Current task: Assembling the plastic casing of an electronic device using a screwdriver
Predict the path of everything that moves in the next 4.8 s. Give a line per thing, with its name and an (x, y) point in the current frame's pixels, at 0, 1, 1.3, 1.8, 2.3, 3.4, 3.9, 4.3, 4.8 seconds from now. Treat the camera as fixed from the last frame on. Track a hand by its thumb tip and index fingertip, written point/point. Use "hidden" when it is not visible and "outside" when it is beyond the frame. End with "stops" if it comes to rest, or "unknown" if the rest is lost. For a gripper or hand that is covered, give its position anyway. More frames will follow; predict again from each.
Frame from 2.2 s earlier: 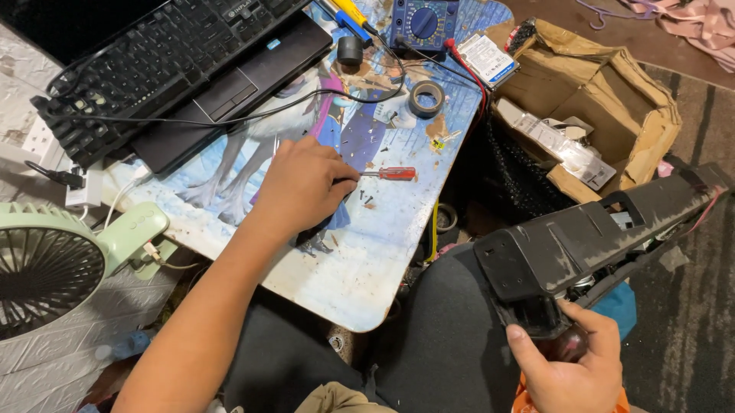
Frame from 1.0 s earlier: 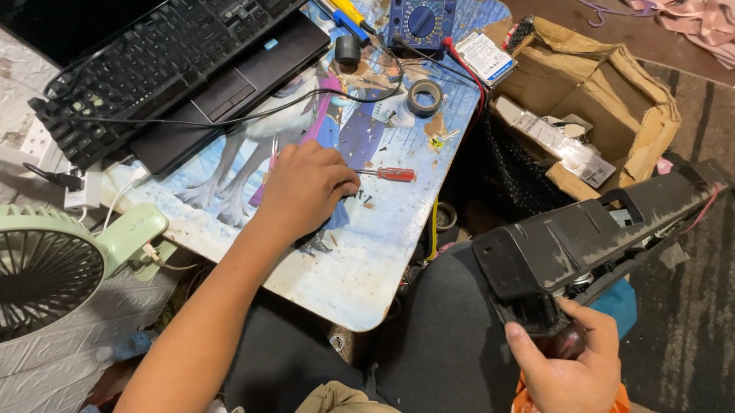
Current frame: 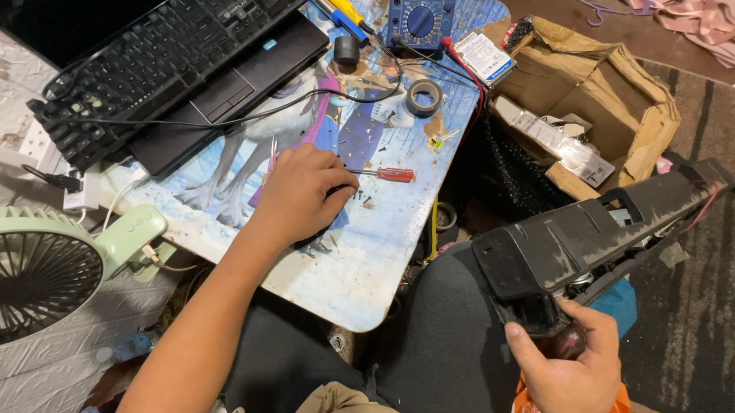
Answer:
long black plastic speaker casing: (597, 237) (596, 234) (587, 242) (620, 235) (631, 251) (612, 242) (633, 243) (634, 242) (642, 238)
large screwdriver with maroon and amber handle: (567, 342) (564, 341) (555, 342) (570, 337) (547, 353) (539, 347) (541, 344) (539, 339) (542, 324)
small dark screw: hidden hidden hidden (530, 207) (514, 217) (520, 240) (525, 239) hidden hidden
left hand: (350, 188)/(355, 191) (349, 188)/(352, 191) (348, 198)/(348, 198) (520, 204)/(520, 222) (503, 219)/(511, 224) (509, 235)/(524, 234) (531, 320)/(525, 222) (521, 309)/(519, 241) (520, 280)/(508, 224)
right hand: (513, 319)/(559, 303) (516, 323)/(560, 303) (506, 327)/(550, 305) (520, 322)/(564, 300) (501, 343)/(539, 316) (495, 336)/(535, 311) (498, 335)/(539, 307) (496, 330)/(537, 301) (498, 317)/(539, 285)

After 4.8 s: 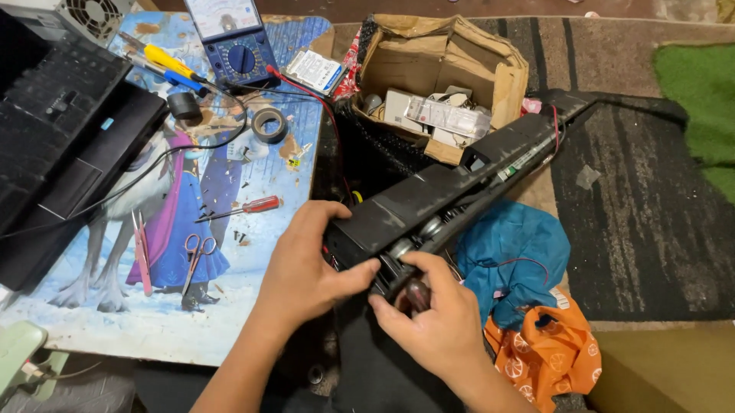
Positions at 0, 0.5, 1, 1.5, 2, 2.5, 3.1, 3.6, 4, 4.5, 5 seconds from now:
long black plastic speaker casing: (462, 189) (466, 184) (472, 184) (471, 179) (465, 181) (465, 178) (472, 172) stops
large screwdriver with maroon and amber handle: (416, 295) (404, 286) (393, 282) (403, 277) (404, 284) (399, 278) (396, 275) (396, 283) (398, 283) (396, 283) (395, 276)
left hand: (370, 265)/(349, 217) (359, 255)/(337, 216) (356, 246)/(333, 213) (350, 239)/(330, 213) (332, 243)/(318, 228) (334, 241)/(325, 234) (331, 241)/(324, 230) (336, 251)/(324, 229) (336, 246)/(323, 226) (344, 250)/(327, 223) (346, 252)/(332, 224)
right hand: (377, 303)/(403, 261) (370, 293)/(390, 245) (361, 300)/(385, 233) (384, 279)/(387, 233) (365, 288)/(382, 237) (366, 287)/(381, 250) (367, 279)/(379, 245) (361, 280)/(384, 245) (375, 274)/(384, 243) (372, 271)/(381, 240) (373, 272)/(379, 236)

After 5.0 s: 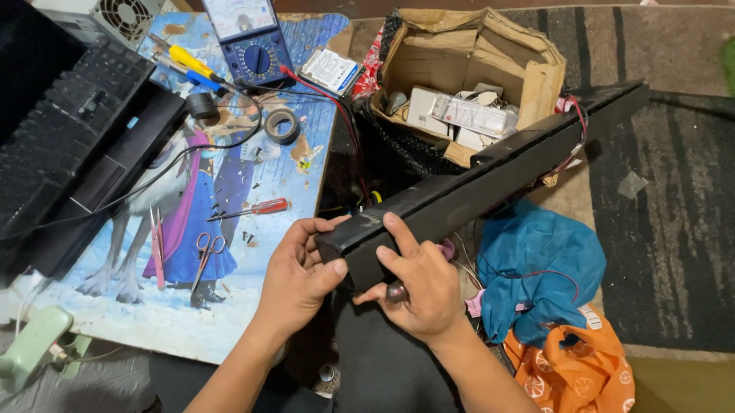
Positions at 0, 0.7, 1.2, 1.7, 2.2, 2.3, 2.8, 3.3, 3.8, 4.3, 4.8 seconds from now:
long black plastic speaker casing: (482, 181) (474, 210) (473, 245) (441, 296) (436, 290) (422, 299) (437, 287) (434, 277) (435, 277) (439, 273) (432, 274)
large screwdriver with maroon and amber handle: (396, 291) (409, 326) (407, 370) (469, 378) (487, 294) (463, 267) (398, 221) (370, 214) (365, 219) (364, 215) (360, 215)
left hand: (345, 264)/(335, 232) (390, 315)/(352, 256) (382, 363)/(363, 309) (371, 371)/(391, 286) (344, 361)/(376, 297) (343, 358)/(374, 291) (347, 355)/(366, 265) (341, 355)/(367, 267) (342, 355)/(364, 268) (339, 353)/(366, 276) (341, 349)/(362, 274)
right hand: (374, 285)/(382, 249) (396, 313)/(411, 297) (402, 357)/(410, 343) (455, 386)/(439, 355) (536, 278)/(539, 241) (504, 230)/(527, 190) (412, 177)/(422, 140) (353, 176)/(365, 120) (382, 174)/(353, 128) (375, 175)/(347, 130) (369, 178)/(339, 134)

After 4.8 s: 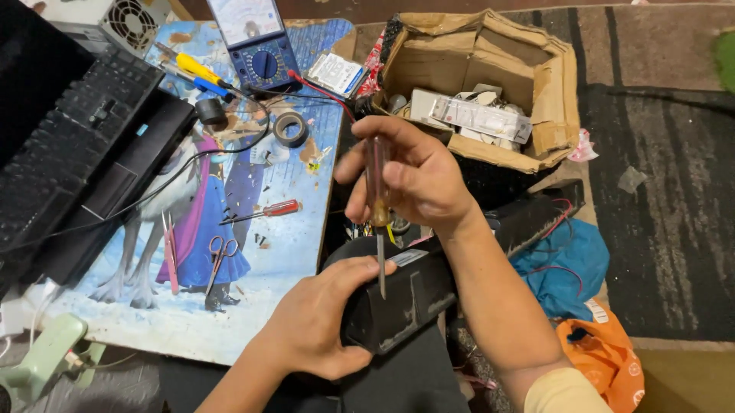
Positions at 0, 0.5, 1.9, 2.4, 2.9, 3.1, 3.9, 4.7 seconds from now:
long black plastic speaker casing: (448, 266) (445, 269) (432, 274) (434, 279) (430, 281) (430, 281) (420, 279) (419, 283)
left hand: (361, 344)/(380, 268) (358, 345)/(377, 273) (400, 347)/(373, 270) (398, 357)/(376, 279) (399, 355)/(372, 278) (397, 353)/(367, 276) (394, 355)/(367, 277) (391, 371)/(320, 270)
right hand: (388, 172)/(356, 130) (389, 164)/(360, 132) (375, 174)/(349, 133) (381, 167)/(361, 139) (357, 169)/(350, 144) (372, 147)/(343, 137) (350, 159)/(346, 142) (385, 153)/(358, 139)

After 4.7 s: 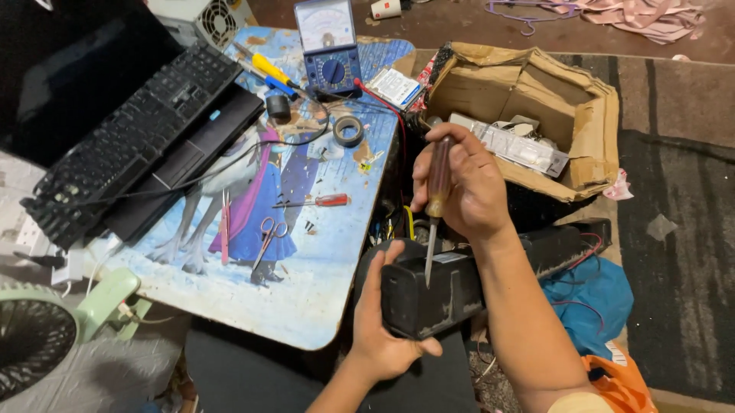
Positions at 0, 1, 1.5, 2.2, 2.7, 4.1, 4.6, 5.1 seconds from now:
long black plastic speaker casing: (471, 273) (485, 269) (488, 280) (485, 282) (483, 285) (467, 290) (463, 290) (472, 293)
large screwdriver with maroon and amber handle: (436, 204) (499, 204) (503, 219) (498, 221) (500, 226) (489, 218) stops
left hand: (437, 350)/(378, 251) (413, 277)/(406, 258) (407, 287)/(403, 268) (404, 289)/(402, 275) (398, 291)/(396, 280) (382, 291)/(387, 281) (381, 290)/(386, 281) (385, 284)/(386, 285)
right hand: (456, 152)/(429, 138) (521, 145)/(516, 141) (514, 171)/(520, 157) (526, 157)/(514, 152) (522, 195)/(519, 160) (537, 179)/(520, 137) (530, 186)/(518, 143) (563, 153)/(508, 136)

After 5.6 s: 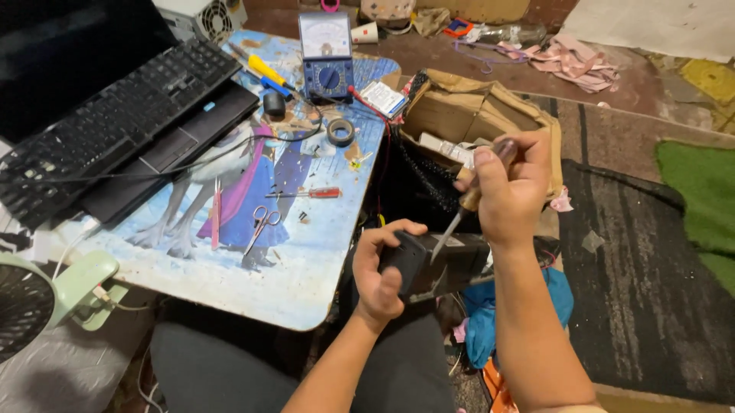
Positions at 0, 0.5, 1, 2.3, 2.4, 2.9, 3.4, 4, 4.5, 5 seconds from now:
long black plastic speaker casing: (459, 259) (452, 267) (467, 262) (451, 253) (447, 252) (440, 245) (430, 258) (438, 267) (435, 238) (416, 240)
large screwdriver with maroon and amber handle: (472, 198) (482, 194) (477, 199) (464, 276) (464, 283) (451, 277) (480, 303) (495, 294) (460, 269) (452, 271)
left hand: (392, 270)/(400, 248) (447, 339)/(433, 233) (443, 302)/(435, 246) (415, 271)/(418, 269) (417, 276)/(419, 270) (410, 273)/(423, 265) (406, 282)/(408, 281) (420, 312)/(370, 238) (375, 220)/(375, 191) (366, 231)/(382, 219)
right hand: (483, 151)/(500, 145) (508, 156)/(514, 131) (514, 166)/(513, 134) (522, 272)/(468, 260) (518, 278)/(473, 264) (482, 287)/(459, 268) (470, 332)/(473, 300) (519, 317)/(504, 290) (493, 298)/(461, 273) (449, 262)/(443, 273)

